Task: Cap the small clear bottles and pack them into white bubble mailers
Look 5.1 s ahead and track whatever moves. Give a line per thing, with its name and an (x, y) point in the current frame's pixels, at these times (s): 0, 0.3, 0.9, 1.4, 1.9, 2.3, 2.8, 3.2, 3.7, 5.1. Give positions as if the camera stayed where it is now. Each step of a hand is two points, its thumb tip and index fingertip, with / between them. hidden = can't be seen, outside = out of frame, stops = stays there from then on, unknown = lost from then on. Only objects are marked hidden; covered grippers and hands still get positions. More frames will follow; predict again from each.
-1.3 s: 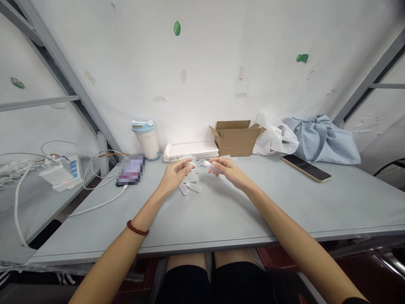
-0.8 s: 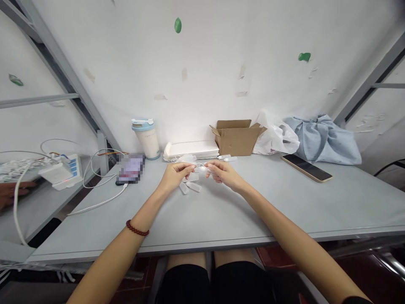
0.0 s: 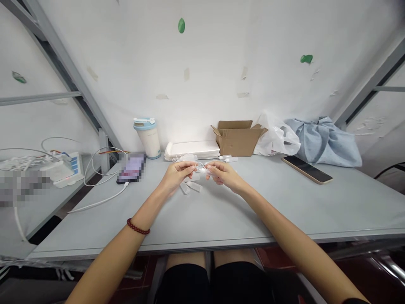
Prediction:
small clear bottle with white cap: (203, 170) (203, 170) (204, 170) (204, 173) (203, 170) (203, 173) (192, 163) (186, 159) (187, 159) hidden
small clear bottle with white cap: (221, 172) (221, 172) (221, 172) (221, 172) (221, 172) (221, 172) (221, 172) (221, 172) (220, 171) (209, 163)
left hand: (197, 168)/(198, 165) (197, 168)/(197, 164) (196, 167)/(195, 164) (199, 173)/(198, 171) (195, 164)/(196, 167) (199, 172)/(198, 177) (186, 163)/(185, 169) (177, 161)/(175, 166) (179, 163)/(178, 168) (193, 168)/(193, 171)
right hand: (208, 166)/(205, 171) (208, 166)/(205, 169) (208, 165)/(208, 165) (207, 168)/(207, 167) (208, 164)/(208, 165) (206, 167)/(206, 167) (212, 161)/(212, 163) (223, 167)/(223, 165) (218, 170)/(219, 169) (214, 160)/(213, 166)

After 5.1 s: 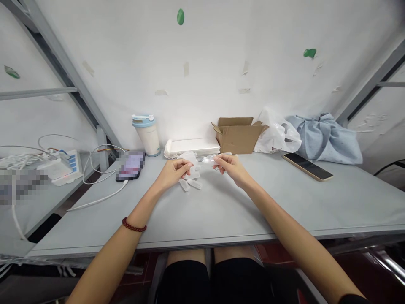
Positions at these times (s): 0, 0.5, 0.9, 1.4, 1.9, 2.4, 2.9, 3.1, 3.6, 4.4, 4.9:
small clear bottle with white cap: (209, 160) (206, 165) (206, 164) (206, 165) (204, 167) (203, 170) (202, 168) (200, 164) (198, 167) (187, 161) (188, 162)
left hand: (193, 165)/(193, 168) (196, 168)/(197, 172) (196, 165)/(195, 170) (197, 167)/(196, 173) (198, 169)/(196, 175) (198, 171)/(197, 176) (196, 169)/(195, 175) (188, 159)/(190, 163) (193, 165)/(191, 171) (180, 158)/(177, 164) (181, 163)/(178, 171)
right hand: (215, 157)/(213, 164) (212, 160)/(212, 167) (213, 160)/(212, 166) (212, 160)/(210, 166) (210, 162)/(209, 168) (208, 165)/(208, 173) (207, 166)/(205, 172) (206, 166)/(203, 164) (204, 170)/(204, 165) (209, 167)/(208, 162) (220, 159)/(218, 159)

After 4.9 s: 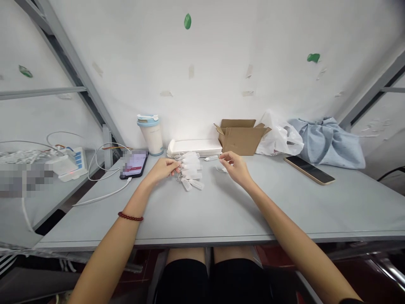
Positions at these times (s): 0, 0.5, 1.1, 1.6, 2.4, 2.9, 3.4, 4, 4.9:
small clear bottle with white cap: (221, 168) (228, 170) (213, 161) (209, 166) (209, 168) (208, 169) (206, 170) (206, 171) (208, 166)
left hand: (184, 163)/(181, 171) (178, 158)/(178, 164) (196, 165)/(196, 168) (196, 166)/(195, 173) (198, 167)/(198, 174) (198, 167)/(198, 175) (200, 169)/(199, 176) (200, 170)/(200, 178) (196, 167)/(194, 171)
right hand: (222, 160)/(220, 160) (230, 175)/(229, 169) (217, 164)/(215, 164) (214, 162)/(214, 170) (213, 163)/(214, 172) (212, 165)/(213, 173) (210, 166)/(211, 174) (209, 167)/(210, 175) (214, 160)/(219, 172)

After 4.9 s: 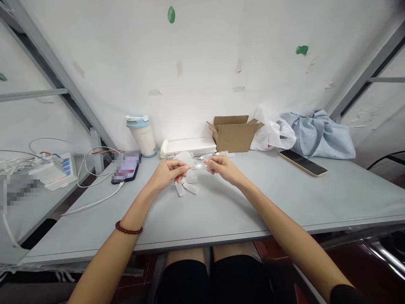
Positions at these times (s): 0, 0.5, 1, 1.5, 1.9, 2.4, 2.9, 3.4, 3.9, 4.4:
small clear bottle with white cap: (201, 165) (198, 171) (192, 178) (186, 181) (186, 181) (186, 181) (186, 181) hidden hidden hidden
small clear bottle with white cap: (220, 154) (220, 154) (220, 154) (220, 154) (227, 159) (229, 163) (203, 169) (199, 172) stops
left hand: (189, 167)/(188, 171) (191, 167)/(189, 180) (187, 176)/(182, 184) (178, 172)/(172, 182) (171, 161)/(168, 171) (174, 158)/(173, 168) (187, 163)/(188, 167) (189, 168)/(187, 176) stops
right hand: (207, 159)/(213, 171) (202, 166)/(203, 171) (196, 175)/(199, 173) (225, 162)/(222, 152) (229, 161)/(226, 155) (232, 165)/(228, 164) (202, 172)/(197, 173) (198, 174)/(194, 176) stops

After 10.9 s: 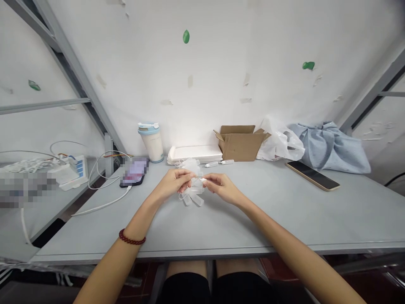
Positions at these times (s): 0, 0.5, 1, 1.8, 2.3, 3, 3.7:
small clear bottle with white cap: (201, 180) (193, 182) (193, 182) hidden hidden hidden hidden
small clear bottle with white cap: (212, 164) (212, 164) (211, 164) (205, 170) stops
left hand: (195, 175)/(196, 179) (177, 166)/(175, 170) (180, 167)/(178, 171) (188, 171)/(189, 175) (191, 176)/(192, 181) stops
right hand: (203, 182)/(200, 185) (220, 167)/(218, 162) (217, 169)/(209, 163) (212, 169)/(208, 167) (211, 171)/(207, 168) stops

